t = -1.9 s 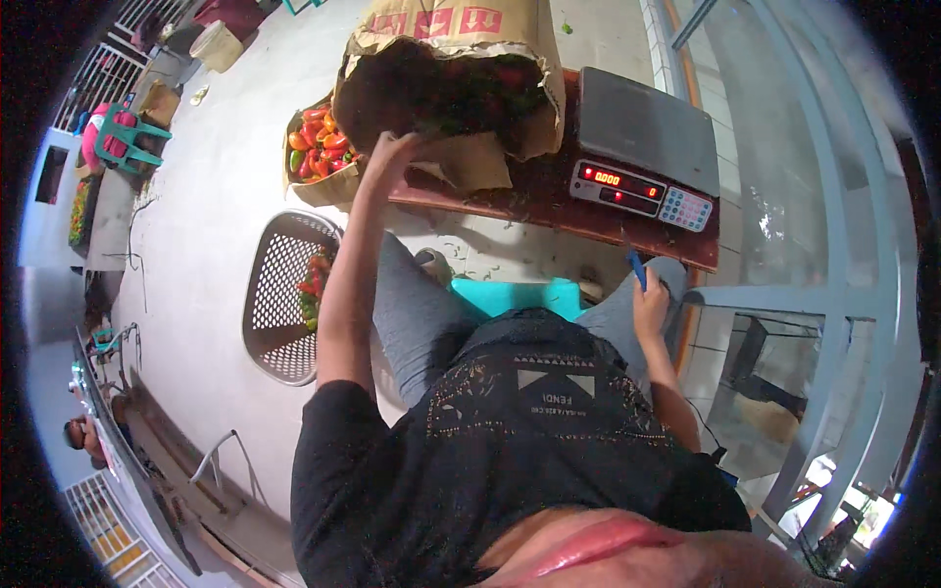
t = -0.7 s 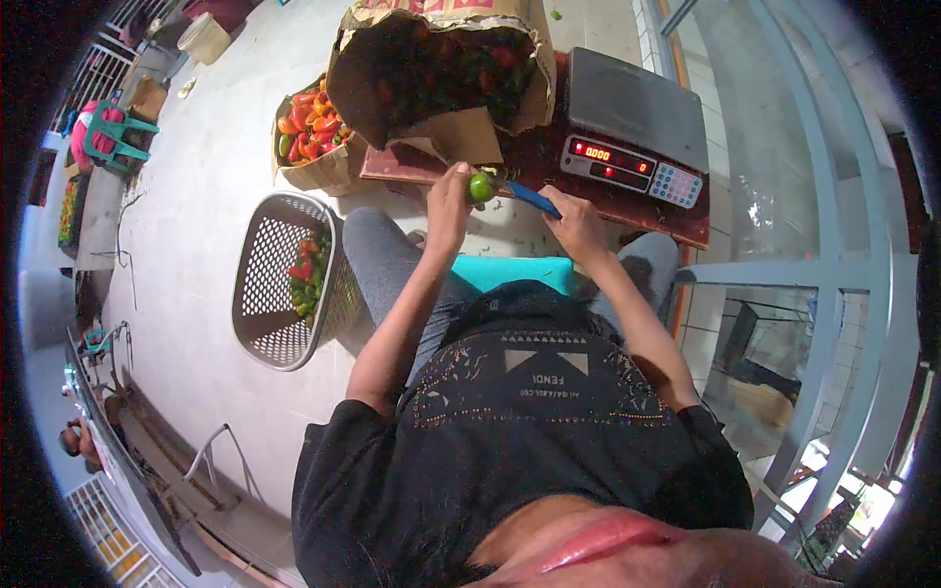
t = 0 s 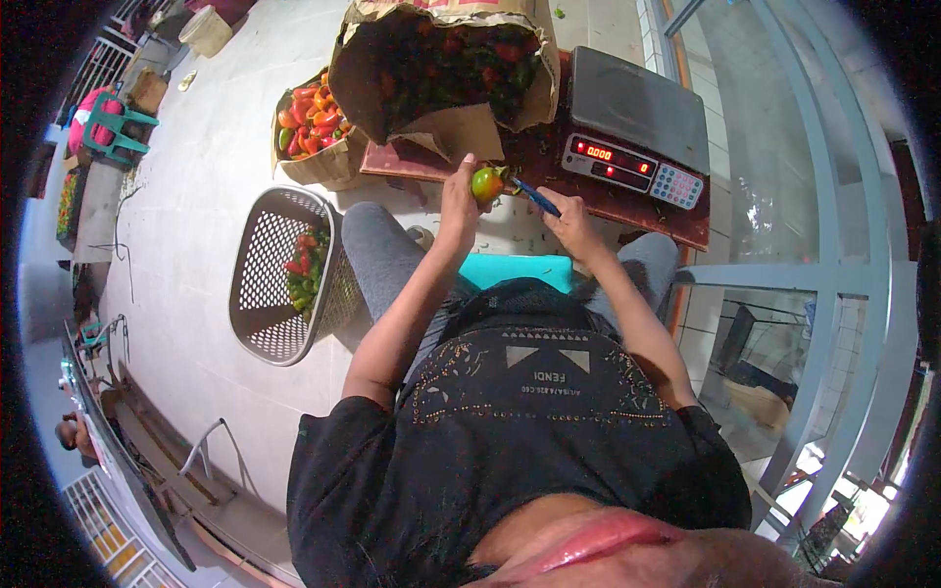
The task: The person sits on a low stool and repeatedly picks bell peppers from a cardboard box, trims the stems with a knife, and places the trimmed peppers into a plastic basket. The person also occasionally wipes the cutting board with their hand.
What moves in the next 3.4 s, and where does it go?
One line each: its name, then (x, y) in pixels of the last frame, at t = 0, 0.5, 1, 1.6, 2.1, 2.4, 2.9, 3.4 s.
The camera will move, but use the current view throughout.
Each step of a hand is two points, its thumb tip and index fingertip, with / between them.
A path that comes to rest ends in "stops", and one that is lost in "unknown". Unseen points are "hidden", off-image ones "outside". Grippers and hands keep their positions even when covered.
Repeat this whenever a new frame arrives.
blue-handled knife: (531, 193) (596, 223) (638, 232) (639, 233) (638, 228) (591, 215) (530, 191) (526, 202)
green pepper with orange patch: (487, 184) (394, 179) hidden hidden hidden hidden hidden hidden
long red-orange pepper: hidden hidden hidden hidden (427, 79) (454, 145) (473, 185) (487, 200)
left hand: (469, 156)/(489, 172) (366, 169)/(390, 169) (365, 160)/(360, 146) (465, 69)/(461, 62) (414, 74)/(422, 69) (433, 123)/(465, 117) (463, 163)/(489, 162) (473, 180)/(495, 193)
right hand: (538, 210)/(534, 197) (596, 234)/(599, 234) (647, 252)/(653, 248) (644, 252)/(651, 244) (644, 249)/(649, 245) (592, 228)/(598, 221) (539, 209)/(543, 195) (538, 217)/(536, 204)

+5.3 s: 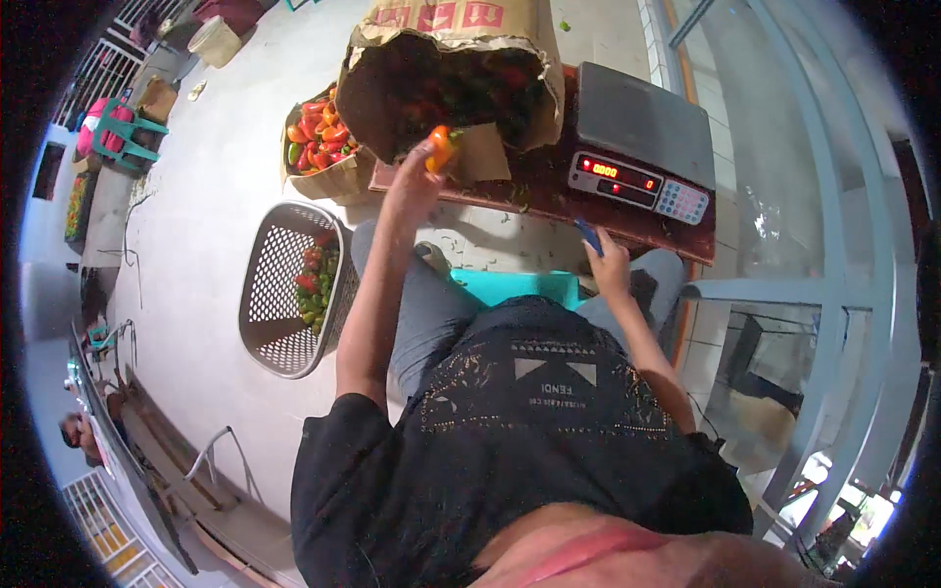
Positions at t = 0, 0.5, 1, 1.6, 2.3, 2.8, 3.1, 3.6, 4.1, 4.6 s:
blue-handled knife: (585, 229) (520, 213) (509, 218) (583, 226) (627, 246) (624, 244) (606, 235) (506, 193) (511, 216) (606, 237)
yellow-orange pepper: (440, 150) (483, 209) (482, 219) (361, 207) hidden hidden hidden hidden hidden hidden
bright orange pepper: hidden hidden hidden hidden hidden (392, 115) (412, 140) (453, 194) (473, 211) (315, 225)
left hand: (417, 146)/(428, 136) (465, 193)/(492, 195) (462, 202)/(488, 211) (337, 203)/(364, 200) (398, 127)/(384, 109) (399, 126)/(387, 110) (405, 146)/(409, 129) (437, 166)/(463, 177) (455, 187)/(474, 201) (306, 211)/(321, 211)
right hand: (586, 241)/(591, 232) (540, 232)/(541, 217) (540, 232)/(533, 219) (593, 245)/(596, 235) (636, 267)/(643, 255) (637, 267)/(643, 259) (608, 247)/(614, 238) (530, 215)/(534, 203) (521, 224)/(520, 217) (606, 249)/(609, 247)

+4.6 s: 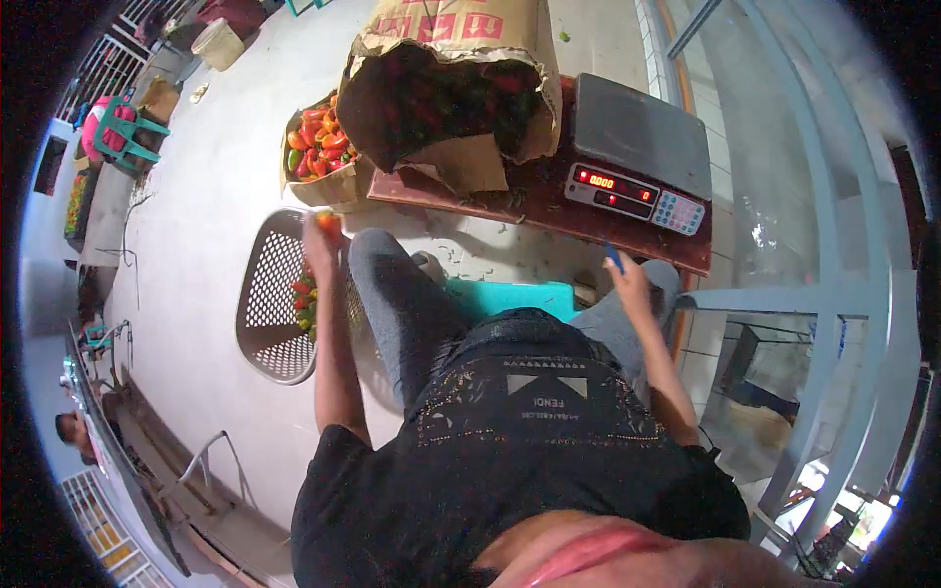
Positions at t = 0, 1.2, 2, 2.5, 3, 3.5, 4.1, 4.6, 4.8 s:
blue-handled knife: (610, 251) (589, 225) (573, 214) (678, 281) (652, 266) (643, 276) (604, 236) (530, 219) (529, 226)
small green pepper: hidden (460, 148) (468, 175) hidden hidden hidden hidden hidden hidden
red-orange pepper with curved stem: hidden hidden hidden hidden hidden hidden (469, 137) (505, 211) (503, 223)
left hand: (318, 208)/(332, 209) (447, 136)/(471, 138) (455, 169)/(480, 182) (470, 235)/(470, 239) (495, 203)/(500, 200) (519, 96)/(523, 86) (451, 117)/(478, 127) (488, 181)/(507, 201) (488, 194)/(507, 216)
right hand: (610, 263)/(613, 261) (595, 244)/(599, 237) (575, 230)/(577, 227) (665, 287)/(665, 286) (647, 273)/(649, 276) (638, 286)/(642, 289) (601, 249)/(604, 245) (551, 241)/(551, 228) (547, 239)/(548, 230)

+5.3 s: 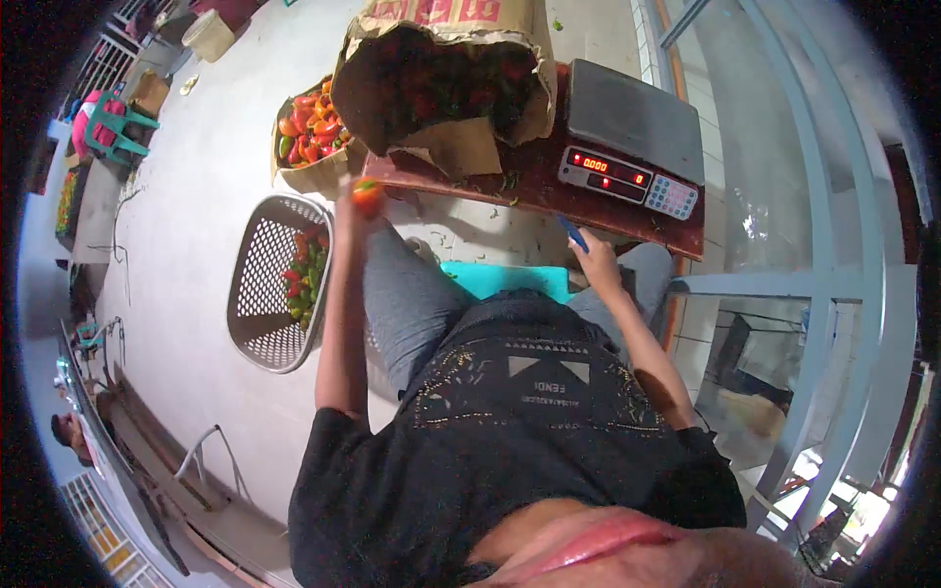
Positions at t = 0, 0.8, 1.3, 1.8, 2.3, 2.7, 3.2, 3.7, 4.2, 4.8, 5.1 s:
blue-handled knife: (570, 229) (610, 239) (608, 237) (610, 237) (609, 234) (614, 242) (611, 244) (610, 238) (607, 237) (506, 192) (521, 194)
red pepper: hidden hidden hidden (425, 121) (455, 166) hidden hidden hidden hidden hidden hidden
green pepper: hidden hidden hidden hidden hidden hidden hidden hidden (438, 105) (466, 191) (473, 195)
left hand: (335, 185)/(360, 196) (426, 101)/(426, 78) (395, 97)/(388, 84) (419, 128)/(424, 107) (444, 171)/(455, 161) (446, 230)/(446, 228) (476, 245)/(479, 241) (469, 103)/(458, 91) (431, 116)/(437, 111) (473, 198)/(471, 192) (471, 208)/(479, 199)
right hand: (570, 241)/(574, 236) (616, 259)/(623, 251) (612, 255)/(620, 245) (616, 256)/(622, 249) (615, 255)/(623, 245) (617, 256)/(624, 250) (616, 260)/(623, 255) (615, 257)/(623, 248) (604, 248)/(611, 241) (526, 214)/(529, 202) (530, 216)/(531, 210)

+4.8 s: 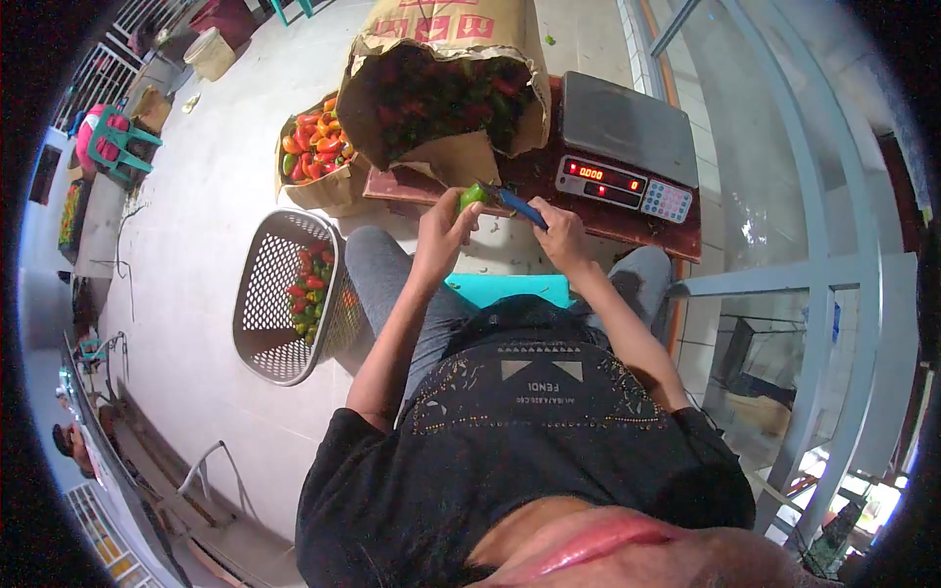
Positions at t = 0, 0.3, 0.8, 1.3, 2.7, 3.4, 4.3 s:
blue-handled knife: (512, 200) (526, 203) (613, 248) (613, 252) (523, 197) (578, 240) (626, 258)
green pepper: (473, 198) (480, 202) (280, 266) hidden hidden hidden hidden
green pepper: hidden hidden hidden hidden (493, 188) (321, 229) hidden
left hand: (480, 204)/(478, 200) (478, 213)/(485, 206) (292, 258)/(290, 256) (478, 120)/(485, 108) (478, 173)/(491, 188) (323, 216)/(337, 216) (416, 114)/(416, 104)
right hand: (531, 222)/(534, 210) (534, 224)/(536, 219) (611, 257)/(614, 258) (620, 268)/(626, 259) (539, 222)/(540, 206) (585, 250)/(587, 247) (635, 274)/(640, 265)

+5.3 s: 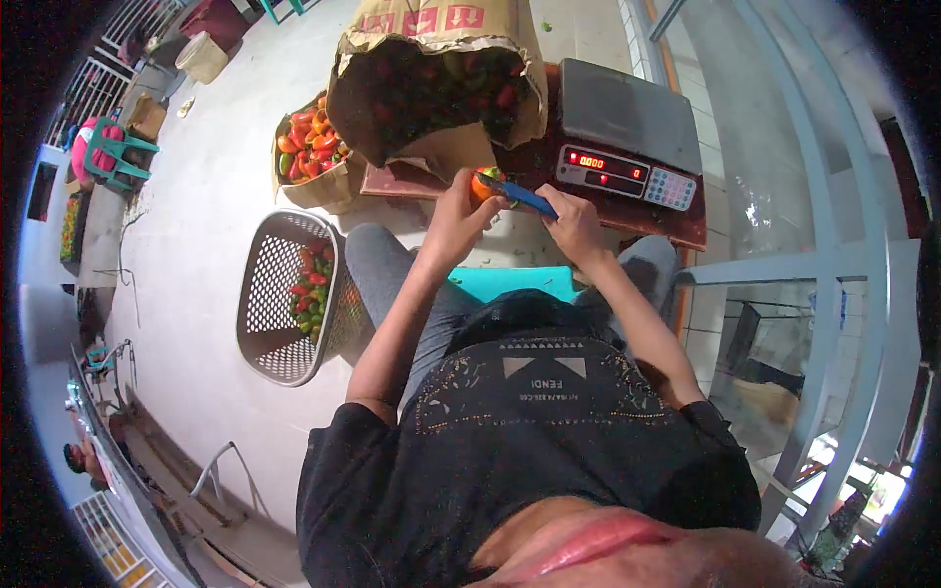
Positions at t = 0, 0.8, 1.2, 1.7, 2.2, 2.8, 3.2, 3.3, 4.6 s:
blue-handled knife: (516, 193) (508, 195) (510, 221) (510, 234) (525, 222) (571, 227) (616, 226) (621, 231) (582, 221)
small orange pepper: (485, 185) (481, 194) (483, 222) (485, 238) (491, 214) (440, 171) (305, 235) (281, 268) hidden
left hand: (501, 197)/(487, 186) (494, 203)/(475, 197) (494, 233)/(489, 222) (492, 250)/(493, 246) (497, 226)/(489, 209) (448, 190)/(450, 170) (321, 232)/(304, 226) (308, 253)/(286, 250) (484, 148)/(479, 120)
right hand: (540, 211)/(542, 198) (544, 210)/(536, 197) (534, 232)/(528, 220) (531, 237)/(521, 226) (530, 231)/(522, 217) (567, 235)/(568, 231) (622, 243)/(626, 236) (635, 252)/(640, 245) (587, 231)/(591, 219)

